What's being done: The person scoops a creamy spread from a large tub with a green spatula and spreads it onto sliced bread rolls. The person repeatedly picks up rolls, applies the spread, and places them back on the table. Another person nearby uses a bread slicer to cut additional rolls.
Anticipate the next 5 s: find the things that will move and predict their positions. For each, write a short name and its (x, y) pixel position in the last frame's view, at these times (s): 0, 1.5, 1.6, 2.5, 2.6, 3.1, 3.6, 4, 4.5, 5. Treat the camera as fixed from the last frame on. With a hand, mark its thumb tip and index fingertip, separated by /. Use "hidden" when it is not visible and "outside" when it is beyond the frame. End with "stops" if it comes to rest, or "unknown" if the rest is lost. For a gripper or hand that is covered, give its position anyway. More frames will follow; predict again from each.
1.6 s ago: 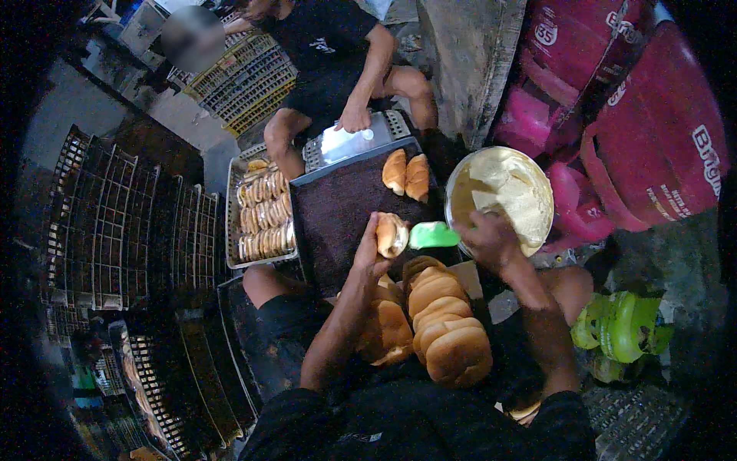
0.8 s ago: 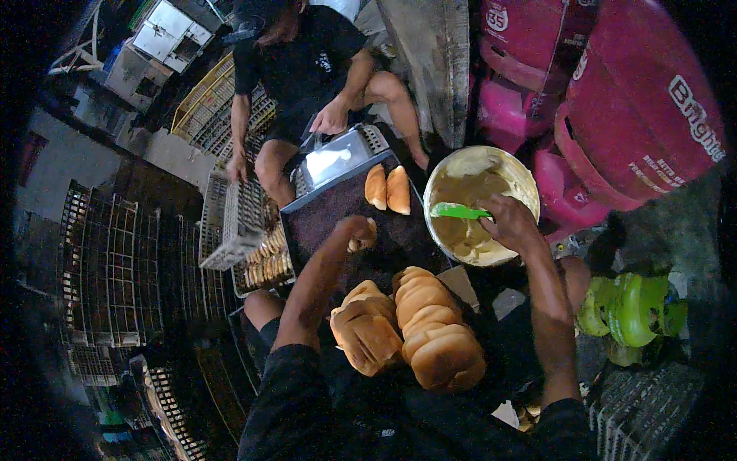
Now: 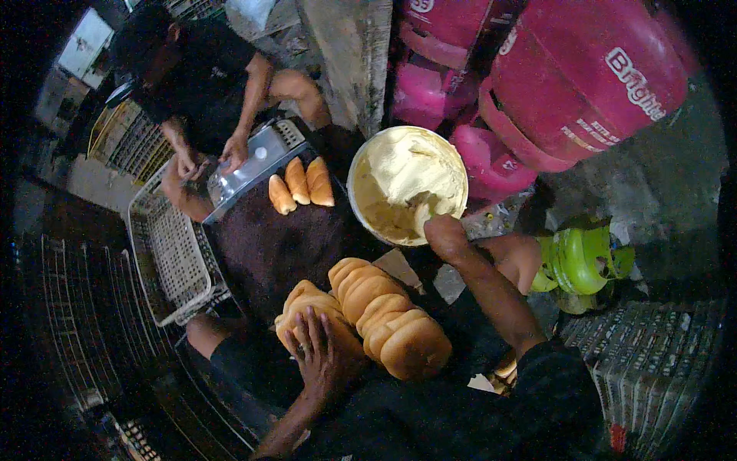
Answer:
green spatula: hidden (373, 211) (380, 201) (408, 199) (410, 207) (416, 230) (333, 248) (359, 223) (382, 209) (380, 198)
golden bread roll: (326, 337) (284, 247) (280, 245) (281, 197) stops
golden bread roll: hidden (321, 339) (321, 339) (321, 339) (321, 339) (321, 331) (321, 269) (280, 251) (298, 245) (261, 204)
left hand: (351, 354)/(324, 319) (273, 235)/(292, 230) (275, 234)/(288, 227) (311, 256)/(300, 242) (318, 299)/(291, 261) (336, 343)/(301, 304) (283, 243)/(322, 239) (280, 244)/(283, 233) (314, 250)/(313, 241) (282, 216)/(269, 210)
right hand: (434, 232)/(436, 230) (402, 222)/(388, 206) (409, 213)/(397, 196) (432, 210)/(424, 197) (436, 216)/(427, 207) (441, 227)/(435, 224) (361, 250)/(349, 239) (392, 221)/(378, 210) (410, 210)/(404, 193) (407, 203)/(403, 185)

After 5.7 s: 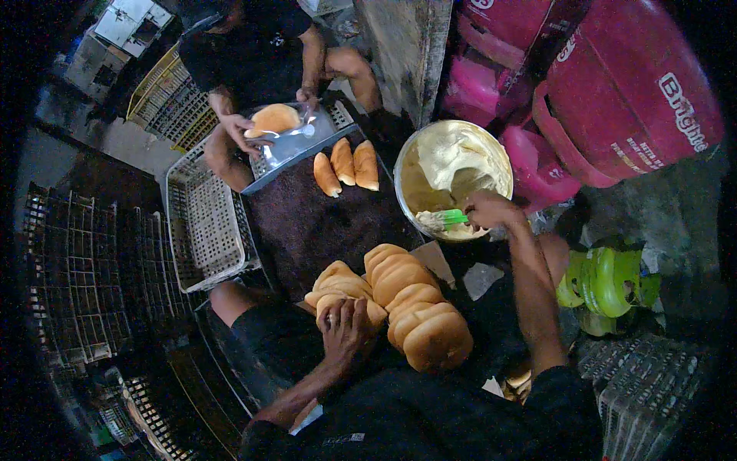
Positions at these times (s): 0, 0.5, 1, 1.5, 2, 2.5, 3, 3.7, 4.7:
green spatula: (447, 218) (379, 217) (397, 223) (414, 203) (442, 192) (457, 222) (426, 221) (387, 231) (432, 192)
golden bread roll: (351, 315) (364, 248) (326, 236) (328, 231) (317, 184) (317, 184) (317, 184) (317, 184) hidden
golden bread roll: hidden (349, 314) (349, 314) (349, 314) (349, 314) (342, 302) (319, 273) (321, 244) (312, 185)
left hand: (364, 324)/(356, 296) (318, 229)/(352, 219) (309, 220)/(325, 216) (345, 233)/(337, 222) (337, 220)/(332, 209) (367, 322)/(341, 287) (327, 284)/(319, 251) (296, 225)/(318, 220) (326, 208)/(323, 201)
right hand: (474, 218)/(467, 217) (404, 226)/(397, 214) (431, 219)/(415, 206) (445, 209)/(438, 194) (467, 206)/(466, 198) (480, 223)/(482, 223) (457, 226)/(448, 226) (424, 226)/(409, 214) (454, 200)/(453, 186)

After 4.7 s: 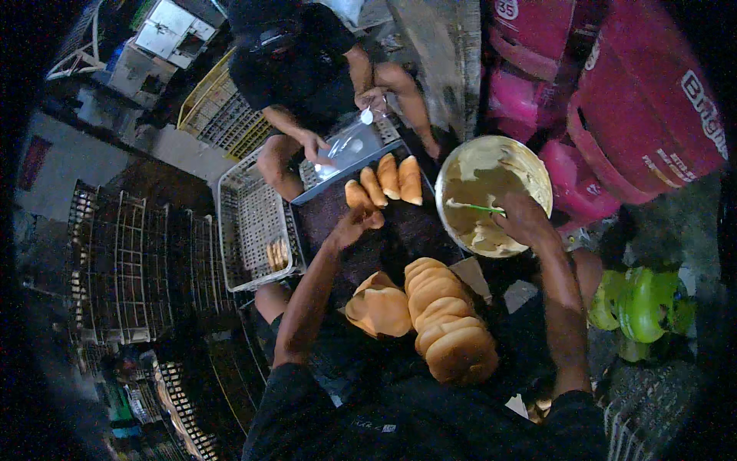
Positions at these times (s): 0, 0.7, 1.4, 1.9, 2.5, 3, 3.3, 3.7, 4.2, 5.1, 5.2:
green spatula: (474, 207) (487, 233) (414, 271) (462, 212) (464, 211) (497, 226) (495, 240) (460, 231) (417, 254) (460, 217) (457, 218)
golden bread roll: (359, 198) (331, 191) (331, 191) (331, 191) hidden hidden hidden hidden hidden hidden hidden
golden bread roll: (381, 310) (375, 296) (380, 264) (354, 230) (359, 224) (363, 206) stops
golden bread roll: hidden hidden hidden (384, 306) (384, 306) (385, 306) (383, 301) (369, 305) (388, 266) (375, 249) (374, 245)
left hand: (374, 220)/(372, 213) (388, 306)/(363, 278) (369, 235)/(386, 248) (367, 232)/(355, 215) (362, 230)/(359, 230) (403, 323)/(373, 288) (408, 320)/(390, 289) (374, 295)/(375, 274) (382, 239)/(396, 240) (388, 255)/(389, 240) (389, 252)/(389, 239)
right hand: (496, 216)/(495, 203) (511, 235)/(505, 233) (439, 263)/(431, 257) (495, 220)/(484, 203) (494, 217)/(489, 200) (517, 233)/(519, 230) (511, 236)/(502, 226) (486, 243)/(482, 238) (435, 262)/(427, 244) (491, 222)/(483, 207) (487, 222)/(480, 207)

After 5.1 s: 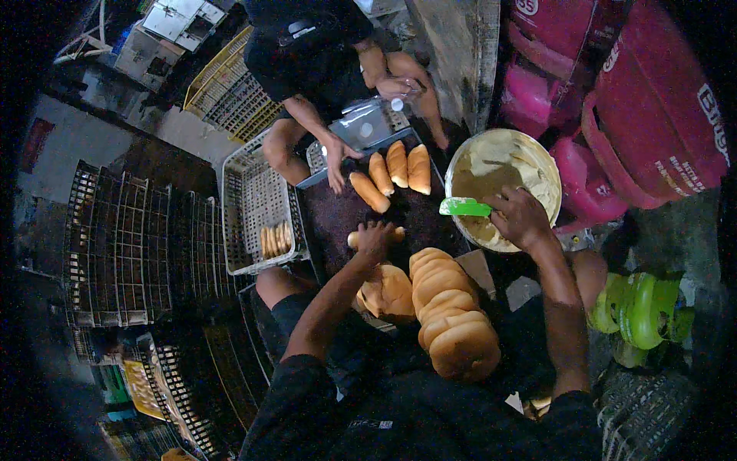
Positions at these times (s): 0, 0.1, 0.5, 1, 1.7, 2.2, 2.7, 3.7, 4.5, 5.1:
green spatula: (465, 207) (461, 208) (462, 199) (493, 216) (443, 228) (424, 247) (458, 203) (468, 204) (494, 205) (492, 223)
golden bread roll: (375, 236) (375, 232) (349, 197) (361, 188) stops
golden bread roll: (388, 293) (388, 293) (388, 293) (380, 287) (387, 263) (374, 250) (361, 236) (347, 189) (345, 181) (345, 181)
left hand: (388, 243)/(390, 228) (389, 240)/(390, 227) (352, 199)/(346, 201) (407, 303)/(399, 270) (363, 231)/(401, 239) (355, 223)/(380, 228) (376, 245)/(368, 225) (374, 190)/(349, 178) (385, 299)/(370, 274) (380, 281)/(378, 277)
right hand: (496, 214)/(488, 199) (492, 214)/(485, 199) (490, 207)/(487, 191) (509, 221)/(509, 215) (468, 240)/(463, 232) (459, 245)/(441, 232) (490, 214)/(479, 196) (498, 213)/(499, 197) (515, 217)/(516, 213) (517, 228)/(511, 230)

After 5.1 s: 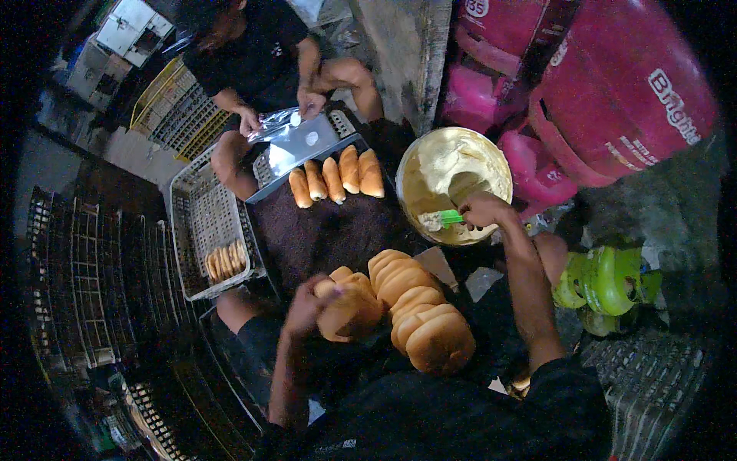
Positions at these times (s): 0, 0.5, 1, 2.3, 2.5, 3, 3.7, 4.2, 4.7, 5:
green spatula: (444, 218) (380, 229) (363, 233) (411, 198) (438, 190) (415, 206) (378, 233) (396, 215) (408, 205) (417, 198)
golden bread roll: (343, 309) (369, 230) (356, 249) (294, 223) (304, 198) (304, 198) (304, 198) (304, 198) (304, 198) hidden
golden bread roll: hidden hidden (357, 299) (357, 299) (357, 299) (345, 296) (369, 264) (321, 241) (324, 244) (294, 211)
left hand: (341, 288)/(338, 286) (318, 225)/(354, 208) (314, 228)/(348, 222) (304, 225)/(300, 222) (336, 236)/(322, 219) (367, 297)/(363, 276) (317, 233)/(354, 234) (312, 235)/(321, 228) (340, 244)/(335, 235) (308, 215)/(300, 206)
right hand: (470, 220)/(464, 223) (398, 234)/(407, 236) (392, 237)/(388, 225) (444, 202)/(442, 188) (461, 200)/(461, 188) (449, 223)/(450, 219) (403, 242)/(399, 231) (428, 217)/(417, 204) (433, 208)/(430, 196) (445, 202)/(443, 188)

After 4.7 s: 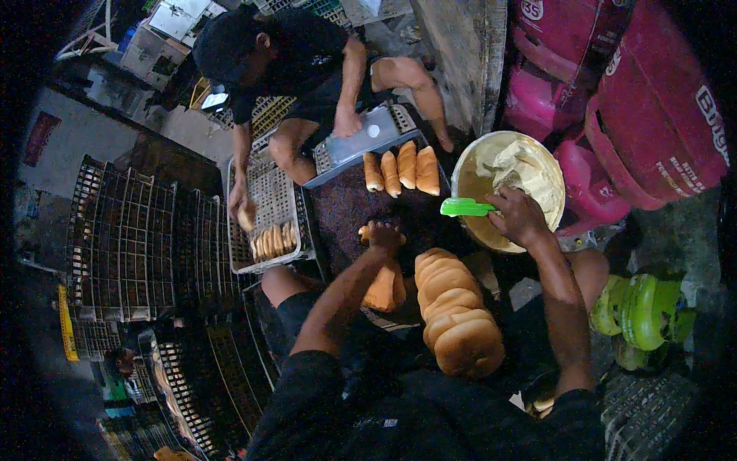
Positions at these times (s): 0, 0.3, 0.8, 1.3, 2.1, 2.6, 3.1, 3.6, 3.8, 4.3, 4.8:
green spatula: (465, 207) (474, 202) (502, 211) (482, 220) (452, 221) (467, 209) (471, 198) (519, 223) (509, 234) (492, 218) (446, 229)
golden bread roll: (380, 235) (355, 199) (357, 187) (357, 187) (357, 187) (357, 187) hidden hidden hidden hidden hidden
golden bread roll: (385, 288) (385, 288) (386, 286) (391, 251) (373, 226) (383, 240) (354, 188) (360, 186) stops
golden bread roll: (470, 348) (470, 348) (470, 348) (470, 348) (470, 348) (470, 348) (470, 348) (478, 347) (477, 366) (395, 254) (424, 234)
left hand: (396, 238)/(391, 228) (368, 205)/(361, 195) (387, 294)/(390, 261) (372, 224)/(402, 236) (371, 215)/(382, 210) (393, 241)/(393, 230) (345, 189)/(353, 190) (478, 343)/(473, 318) (467, 369)/(463, 343) (350, 243)/(404, 230) (391, 232)/(432, 197)
right hand: (489, 214)/(487, 201) (501, 209)/(501, 196) (513, 218)/(515, 215) (504, 228)/(501, 228) (483, 229)/(473, 215) (494, 219)/(489, 203) (498, 208)/(496, 194) (539, 227)/(537, 223) (521, 235)/(519, 228) (499, 225)/(494, 232) (455, 239)/(467, 252)

